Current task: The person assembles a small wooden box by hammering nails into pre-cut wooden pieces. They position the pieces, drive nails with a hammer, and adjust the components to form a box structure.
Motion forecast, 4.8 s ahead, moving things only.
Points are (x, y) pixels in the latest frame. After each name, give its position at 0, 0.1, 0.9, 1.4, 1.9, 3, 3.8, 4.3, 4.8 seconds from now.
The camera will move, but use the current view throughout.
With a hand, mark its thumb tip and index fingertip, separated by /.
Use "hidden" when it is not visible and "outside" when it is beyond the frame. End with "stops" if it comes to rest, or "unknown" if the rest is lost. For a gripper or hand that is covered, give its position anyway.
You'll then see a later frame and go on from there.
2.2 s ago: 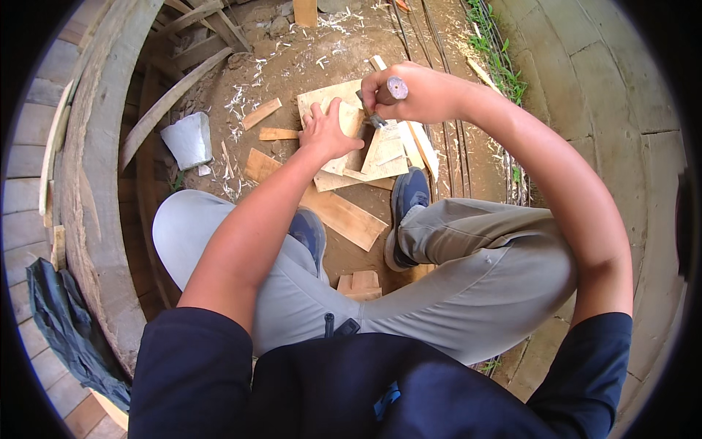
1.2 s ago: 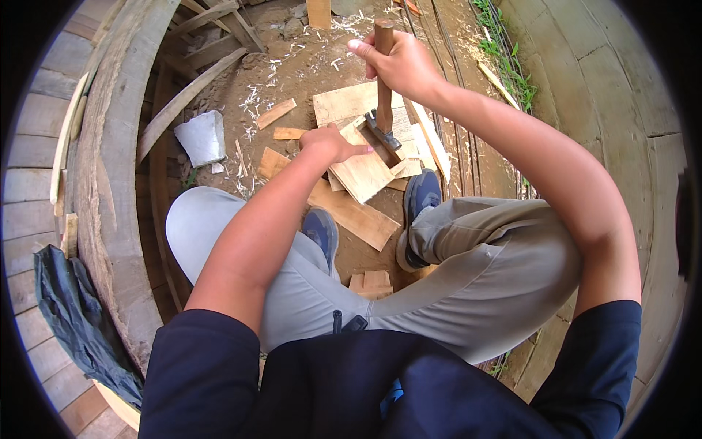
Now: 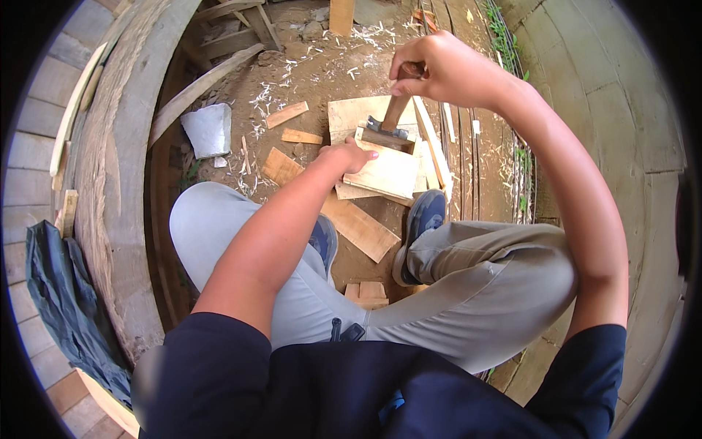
claw hammer with wooden handle: (397, 104) (396, 105) (395, 115) (398, 121) (396, 124) (399, 122) (388, 130) (406, 92) (422, 99)
left hand: (378, 155)/(344, 140) (378, 155)/(345, 141) (347, 127)/(347, 146) (346, 130)/(345, 146) (349, 128)/(347, 145) (355, 124)/(353, 130) (355, 127)/(357, 128) (357, 135)/(361, 133) (349, 135)/(353, 134)
right hand: (397, 93)/(407, 81) (403, 95)/(407, 80) (405, 112)/(417, 103) (411, 119)/(410, 105) (411, 122)/(416, 113) (422, 118)/(426, 110) (392, 123)/(410, 122) (392, 116)/(410, 118) (374, 112)/(394, 131)

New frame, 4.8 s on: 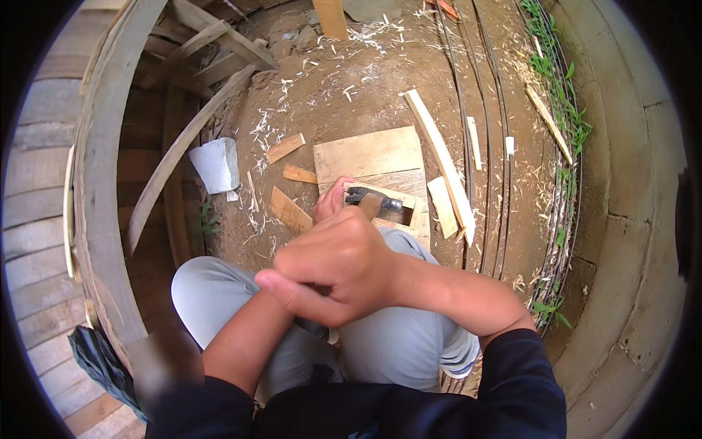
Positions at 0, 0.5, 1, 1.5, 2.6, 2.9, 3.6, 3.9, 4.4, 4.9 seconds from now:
claw hammer with wooden handle: (365, 212) (369, 211) (351, 219) (342, 225) (350, 227) (322, 236) (437, 231) (464, 230) (482, 251) (468, 202)
small wooden box: (384, 211) (385, 213) (381, 210) (379, 208) (377, 208) (373, 209) (394, 215) (395, 219) (353, 202) (324, 189)
left hand: (338, 185)/(348, 178) (341, 187)/(351, 180) (345, 188)/(354, 180) (347, 187)/(356, 180) (339, 187)/(346, 176) (344, 187)/(350, 184) (396, 224)/(364, 188) (405, 229)/(364, 195) (374, 221)/(324, 182) (349, 211)/(308, 172)
right hand: (270, 278)/(310, 283) (281, 299)/(318, 295) (310, 310)/(343, 308) (321, 320)/(356, 312) (324, 329)/(363, 320) (326, 301)/(366, 297) (524, 222)/(514, 242) (547, 225)/(542, 229) (539, 187)/(554, 182) (554, 160)/(550, 167)

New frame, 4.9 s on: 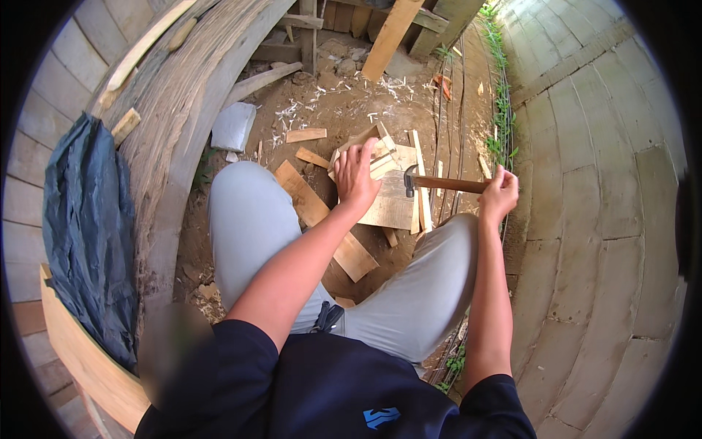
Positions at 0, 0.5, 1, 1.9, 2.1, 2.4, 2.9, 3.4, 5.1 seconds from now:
claw hammer with wooden handle: (452, 184) (439, 185) (432, 195) (451, 184) (456, 175) (454, 197) (451, 202) (443, 205) (439, 217)
small wooden box: (371, 156) (384, 167) (385, 167) (380, 171) (376, 171) (379, 164) (393, 171) stops
left hand: (376, 178)/(371, 139) (378, 191)/(376, 154) (381, 192)/(369, 155) (391, 198)/(364, 172) (387, 197)/(361, 173) (393, 194)/(363, 174) (397, 189)/(372, 175) (404, 195)/(396, 187) (399, 197)/(391, 185)
right hand: (500, 164)/(497, 171) (458, 166)/(462, 171) (445, 199)/(445, 200) (469, 223)/(455, 225) (476, 218)/(457, 214) (438, 232)/(444, 226) (432, 237)/(430, 228) (429, 245)/(429, 220) (423, 263)/(423, 241)

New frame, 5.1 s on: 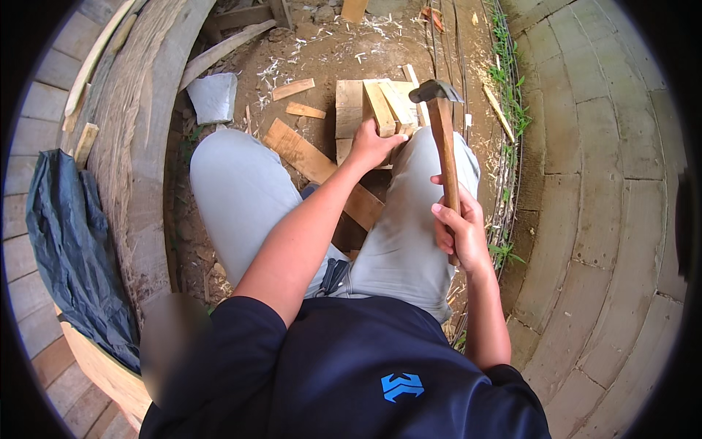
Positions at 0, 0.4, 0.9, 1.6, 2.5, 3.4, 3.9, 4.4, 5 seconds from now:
claw hammer with wooden handle: (446, 154) (461, 153) (459, 156) (456, 153) (432, 156) (424, 163) (422, 155) (417, 161) (423, 154)
small wooden box: (389, 109) (376, 111) stops
left hand: (401, 136)/(391, 124) (391, 119)/(386, 109) (386, 116)/(382, 109) (388, 118)/(382, 112) (396, 130)/(387, 122) stops
right hand: (435, 207)/(432, 182) (443, 204)/(443, 181) (440, 201)/(440, 178) (439, 199)/(439, 177) (433, 188)/(418, 183) (422, 190)/(407, 188) stops

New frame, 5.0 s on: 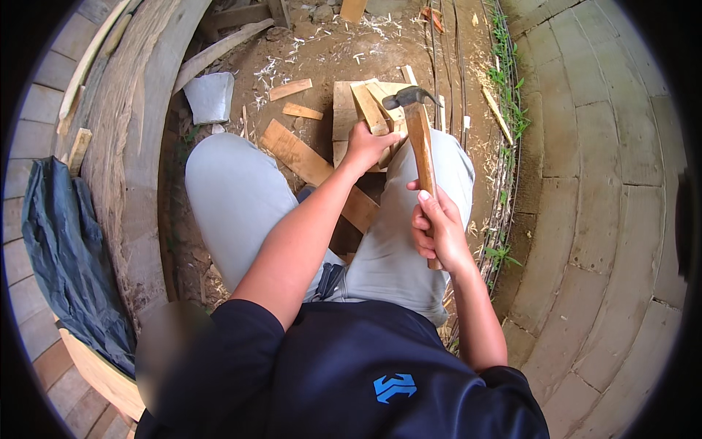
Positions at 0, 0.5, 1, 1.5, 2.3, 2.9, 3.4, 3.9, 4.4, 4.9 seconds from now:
claw hammer with wooden handle: (422, 159) (421, 162) (416, 165) (426, 161) (453, 165) (447, 116) (417, 71) (430, 68) stops
left hand: (398, 137)/(391, 126) (398, 135)/(391, 125) (397, 135)/(390, 125) (399, 136)/(392, 125) (405, 141)/(389, 127) (401, 138)/(389, 124) (401, 120)/(390, 110) (402, 120)/(394, 108) (406, 126)/(393, 110) (409, 127)/(394, 108)
right hand: (421, 192)/(409, 191) (421, 195)/(410, 192) (416, 194)/(409, 192) (420, 193)/(412, 190) (444, 195)/(437, 185) (414, 156)/(435, 153) (390, 114)/(418, 111) (396, 111)/(422, 107) stops

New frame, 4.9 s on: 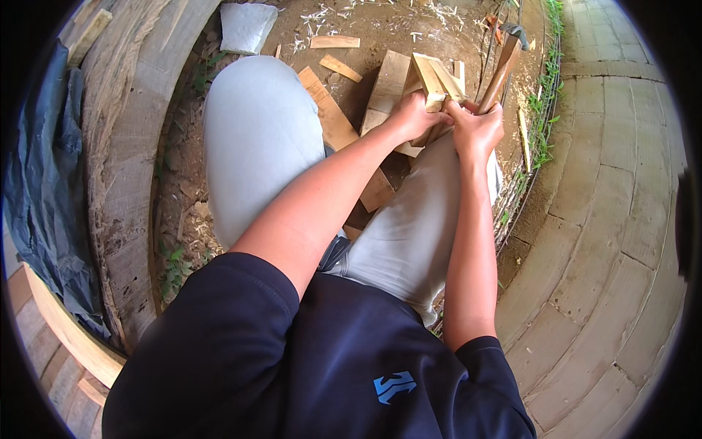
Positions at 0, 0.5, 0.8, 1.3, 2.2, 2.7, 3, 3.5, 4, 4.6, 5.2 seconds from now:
claw hammer with wooden handle: (499, 77) (499, 76) (498, 75) (486, 72) (527, 112) (581, 179) (589, 196) (528, 174) (533, 193) (522, 166) (517, 166)
small wooden box: (435, 88) (433, 86) (434, 90) (423, 88) (417, 74) (406, 80) (413, 81) (411, 79) (441, 88) (432, 92) (442, 111)
left hand: (453, 122)/(443, 97) (455, 125)/(444, 92) (452, 122)/(446, 96) (441, 106)/(438, 89) (441, 90)/(429, 57) (408, 110)/(419, 102) (420, 111)/(428, 98) (414, 113)/(420, 102) (449, 96)/(446, 72) (444, 103)/(427, 59) (427, 81)/(418, 89)
right hand: (452, 101)/(477, 107) (452, 99)/(475, 105) (455, 107)/(474, 104) (457, 109)/(463, 91) (501, 120)/(504, 122) (561, 183)/(555, 181) (566, 212)/(569, 200) (517, 214)/(524, 200) (510, 222)/(517, 210) (512, 199)/(514, 186) (506, 196)/(508, 183)

